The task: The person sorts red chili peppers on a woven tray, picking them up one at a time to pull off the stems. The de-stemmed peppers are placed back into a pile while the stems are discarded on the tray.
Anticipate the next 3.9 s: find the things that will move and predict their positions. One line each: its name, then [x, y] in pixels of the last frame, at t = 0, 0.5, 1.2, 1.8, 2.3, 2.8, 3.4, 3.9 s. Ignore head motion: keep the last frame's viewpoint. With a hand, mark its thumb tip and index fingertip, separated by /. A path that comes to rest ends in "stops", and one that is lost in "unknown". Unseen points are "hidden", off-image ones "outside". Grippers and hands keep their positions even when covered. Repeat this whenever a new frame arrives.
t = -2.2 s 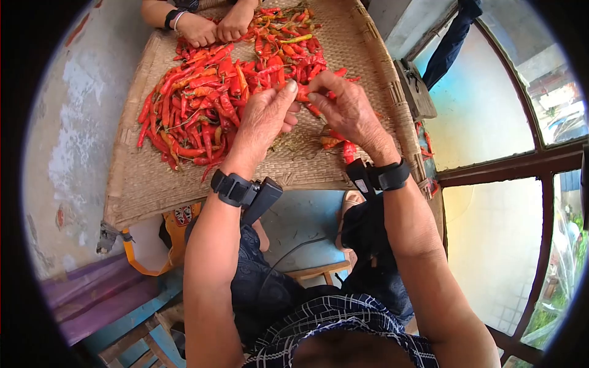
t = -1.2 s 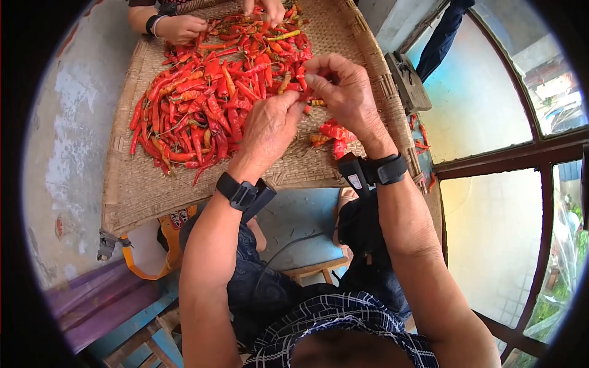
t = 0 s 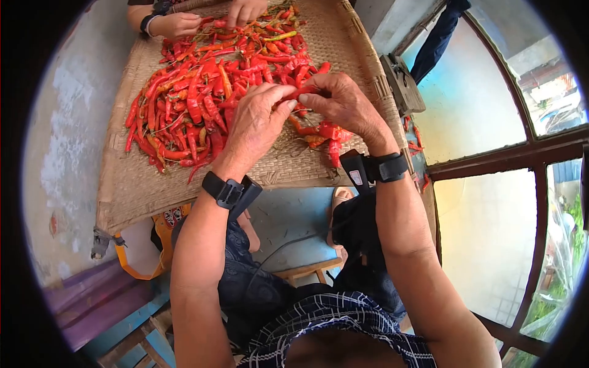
slender red chili pepper: hidden hidden hidden [311, 91] [282, 88] [248, 80] hidden hidden
left hand: [290, 101]/[292, 87] [189, 61]/[166, 66] [309, 100]/[305, 94] [177, 66]/[176, 65] [273, 76]/[278, 77] [216, 62]/[219, 57] [278, 84]/[271, 73] [180, 61]/[169, 55]
right hand: [302, 99]/[303, 96] [297, 107]/[296, 99] [330, 59]/[324, 65] [318, 86]/[316, 84] [296, 91]/[300, 87] [287, 97]/[290, 91] [316, 87]/[315, 79] [317, 89]/[313, 81]

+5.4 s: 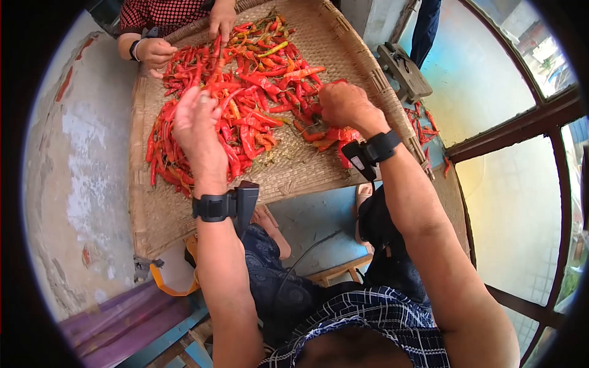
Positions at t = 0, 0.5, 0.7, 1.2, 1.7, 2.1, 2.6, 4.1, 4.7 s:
long red chili pepper: [316, 109] [295, 97] [249, 81] hidden hidden hidden hidden hidden hidden
long thin red chili pepper: hidden hidden hidden hidden hidden [298, 106] [213, 82] hidden hidden
left hand: [204, 95]/[197, 86] [293, 96]/[296, 93] [223, 82]/[227, 79] [211, 90]/[205, 81] [300, 98]/[303, 95] [290, 91]/[293, 91] [194, 93]/[186, 87] [292, 109]/[287, 99] [195, 97]/[186, 92]
right hand: [328, 109]/[331, 105] [309, 109]/[310, 106] [321, 98]/[322, 95] [324, 106]/[334, 98] [316, 94]/[315, 93] [308, 103]/[309, 102] [310, 105]/[313, 105] [304, 110]/[303, 103] [336, 142]/[340, 132]

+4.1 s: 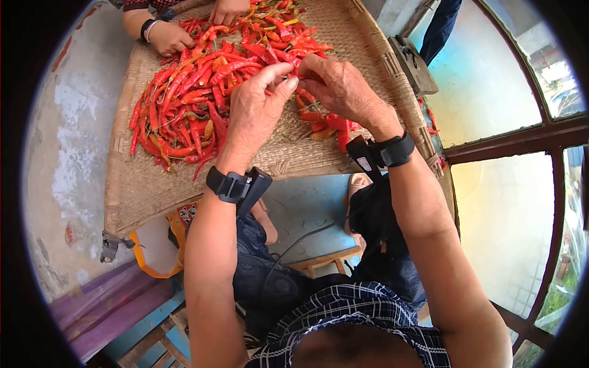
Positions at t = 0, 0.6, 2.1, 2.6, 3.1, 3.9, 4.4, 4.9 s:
short orange chili pepper: hidden hidden [311, 85] [302, 81] [181, 76] hidden hidden hidden
orange-red chili pepper: hidden hidden hidden hidden [318, 121] [302, 86] hidden hidden
long yellowish chili pepper: hidden hidden hidden hidden hidden [315, 73] [298, 81] [214, 77]
left hand: [294, 80]/[289, 70] [187, 58]/[179, 53] [300, 96]/[301, 86] [302, 76]/[303, 72] [188, 74]/[170, 64] [285, 66]/[288, 61] [289, 75]/[282, 66] [173, 78]/[154, 81]
right hand: [307, 84]/[306, 77] [338, 124]/[343, 114] [318, 88]/[319, 84] [303, 97]/[304, 92] [328, 124]/[319, 115] [312, 88]/[321, 90] [296, 97]/[305, 98] [335, 114]/[341, 99]

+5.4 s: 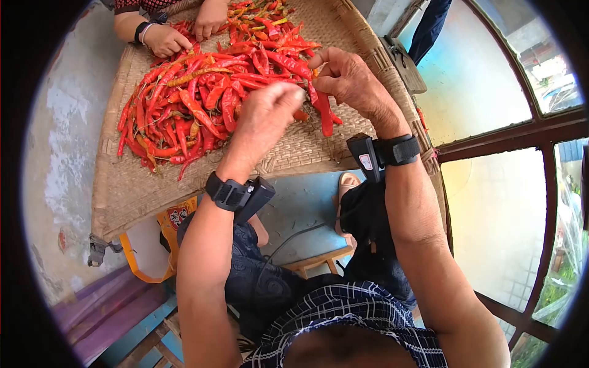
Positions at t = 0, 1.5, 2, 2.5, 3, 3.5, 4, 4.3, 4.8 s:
broad red chili pepper: [323, 109] [191, 55] [174, 74] [174, 74] [174, 74] [174, 74] hidden hidden hidden
curved orange chili pepper: [300, 115] [280, 119] [305, 59] [199, 37] hidden hidden hidden hidden hidden
large pointed red chili pepper: hidden hidden hidden hidden [284, 92] [299, 45] [237, 39] [165, 77] hidden
plump red chili pepper: hidden hidden hidden hidden hidden hidden [285, 94] [282, 97] [273, 80]
left hand: [296, 89]/[296, 87] [193, 59]/[194, 61] [270, 78]/[265, 75] [201, 65]/[197, 62] [217, 67]/[213, 60] [296, 79]/[289, 76] [217, 70]/[214, 67] [170, 68]/[153, 61] [275, 86]/[267, 77]
right hand: [315, 84]/[314, 71] [287, 110]/[288, 103] [300, 79]/[298, 76] [290, 58]/[293, 60] [295, 98]/[293, 89] [294, 68]/[300, 72] [314, 53]/[315, 58] [293, 85]/[284, 79] [288, 81]/[294, 76]

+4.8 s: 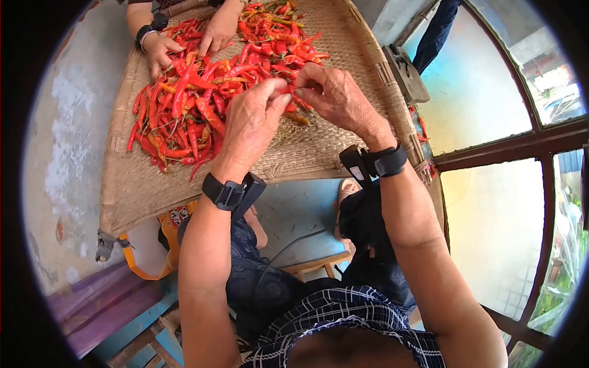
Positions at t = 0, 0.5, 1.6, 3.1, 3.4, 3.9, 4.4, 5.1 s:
red chili pepper: hidden hidden hidden hidden [298, 76] [259, 68] hidden hidden
left hand: [288, 97]/[280, 87] [275, 102]/[270, 103] [228, 61]/[230, 66] [250, 133]/[248, 127] [259, 110]/[256, 101] [255, 74]/[251, 64] [229, 79]/[220, 69] [257, 122]/[258, 113]
right hand: [300, 92]/[305, 87] [296, 80]/[299, 77] [292, 100]/[294, 97] [294, 81]/[302, 79] [305, 85]/[311, 83] [308, 65]/[307, 66] [314, 85]/[322, 87] [339, 103]/[331, 99]

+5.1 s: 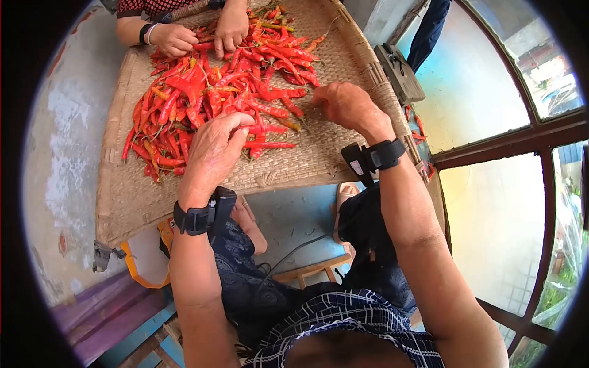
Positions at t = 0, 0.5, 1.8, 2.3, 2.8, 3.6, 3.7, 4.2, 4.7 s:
brownish orange chili pepper: [319, 101] [264, 97] [192, 117] [192, 117] [192, 117] [192, 117] [192, 117] hidden hidden
bright red chili pepper: hidden hidden [276, 90] [246, 111] [237, 94] hidden hidden hidden hidden
thin red chili pepper: hidden hidden [295, 104] [289, 87] [330, 94] hidden hidden hidden hidden
smooth red chili pepper: hidden hidden hidden hidden [277, 114] [278, 84] [265, 83] [189, 91] hidden
dark red chili pepper: hidden hidden hidden hidden hidden hidden hidden [289, 91] [254, 90]
left hand: [245, 129]/[246, 120] [273, 101]/[270, 92] [265, 110]/[262, 110] [248, 116]/[244, 109] [233, 103]/[229, 101] [274, 102]/[267, 100] [276, 95]/[274, 101] [195, 80]/[185, 76] [256, 85]/[254, 87]
right hand: [330, 105]/[321, 102] [272, 110]/[275, 106] [293, 69]/[298, 82] [297, 100]/[300, 89] [272, 113]/[282, 101] [291, 102]/[293, 99] [280, 107]/[281, 103] [301, 100]/[304, 95] [262, 110]/[267, 111]

